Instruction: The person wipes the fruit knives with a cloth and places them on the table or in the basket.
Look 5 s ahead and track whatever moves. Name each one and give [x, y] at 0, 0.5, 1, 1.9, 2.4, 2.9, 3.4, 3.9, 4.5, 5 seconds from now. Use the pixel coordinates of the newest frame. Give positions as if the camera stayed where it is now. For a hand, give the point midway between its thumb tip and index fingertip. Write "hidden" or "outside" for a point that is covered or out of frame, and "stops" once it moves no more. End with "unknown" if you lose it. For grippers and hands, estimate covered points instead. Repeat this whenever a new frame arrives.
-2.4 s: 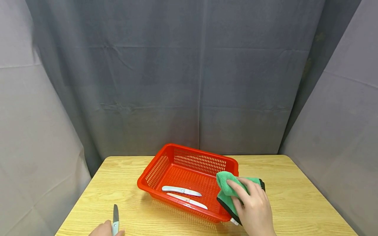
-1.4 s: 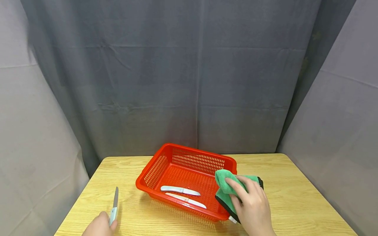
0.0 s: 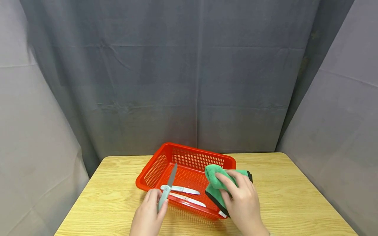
fruit knife with pale blue handle: [168, 187] [179, 186] [182, 186] [184, 188] [185, 188] [188, 189] [188, 189] [188, 187] [191, 183] [191, 183]
green cloth with black trim: [226, 186] [216, 189] [211, 191] [208, 192] [209, 192] [215, 188] [220, 186] [216, 187] stops
left hand: [171, 197] [180, 196] [183, 195] [185, 195] [185, 196] [186, 196] [186, 197] [186, 194] [190, 190] [190, 190]
right hand: [224, 178] [214, 184] [209, 186] [205, 188] [205, 188] [212, 183] [217, 179] [213, 181] stops

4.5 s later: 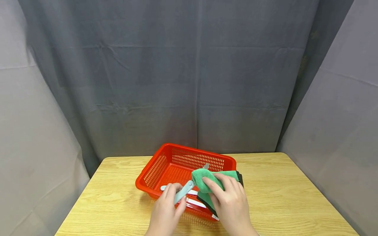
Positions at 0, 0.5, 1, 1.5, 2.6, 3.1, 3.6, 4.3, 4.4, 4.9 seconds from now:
green cloth with black trim: [215, 188] [214, 188] [220, 186] [225, 183] [211, 191] [218, 187] [225, 184] [213, 189] stops
right hand: [212, 183] [211, 183] [216, 179] [222, 176] [207, 185] [214, 181] [221, 176] [210, 185] stops

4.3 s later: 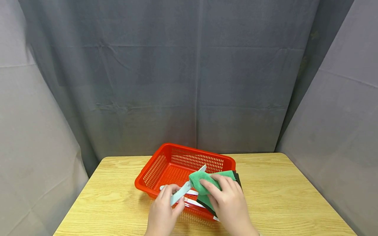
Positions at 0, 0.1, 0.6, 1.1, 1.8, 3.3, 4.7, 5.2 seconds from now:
green cloth with black trim: [213, 189] [211, 190] [213, 189] [222, 186] [224, 184] [213, 189] [211, 191] [214, 189]
right hand: [210, 185] [208, 186] [210, 185] [218, 179] [221, 177] [209, 186] [207, 187] [211, 185]

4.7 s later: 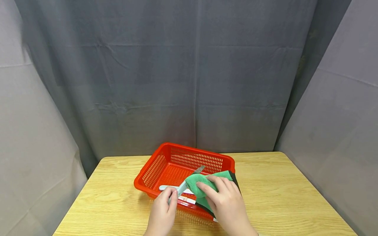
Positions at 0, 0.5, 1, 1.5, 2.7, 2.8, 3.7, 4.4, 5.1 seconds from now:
green cloth with black trim: [210, 190] [214, 188] [224, 183] [222, 184] [217, 187] [218, 186] [217, 186] [212, 189] [213, 189]
right hand: [207, 186] [210, 184] [220, 177] [218, 178] [213, 181] [215, 180] [215, 180] [209, 184] [209, 184]

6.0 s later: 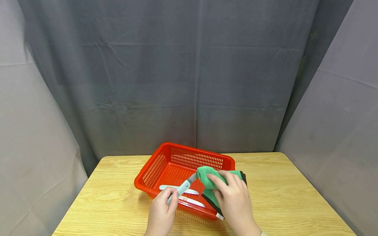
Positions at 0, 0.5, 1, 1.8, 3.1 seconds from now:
fruit knife with pale blue handle: [187, 184] [184, 182] [182, 180] [182, 175] [189, 178]
left hand: [185, 191] [182, 190] [182, 188] [179, 180] [186, 180]

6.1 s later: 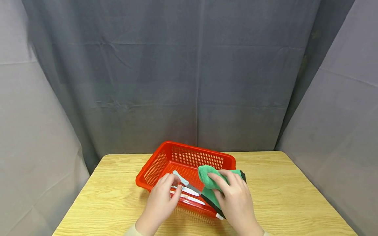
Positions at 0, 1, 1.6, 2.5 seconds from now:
green cloth with black trim: [220, 186] [257, 184] [263, 196] [261, 203]
left hand: [187, 182] [183, 186] [181, 187] [182, 190]
right hand: [216, 179] [252, 175] [255, 186] [252, 193]

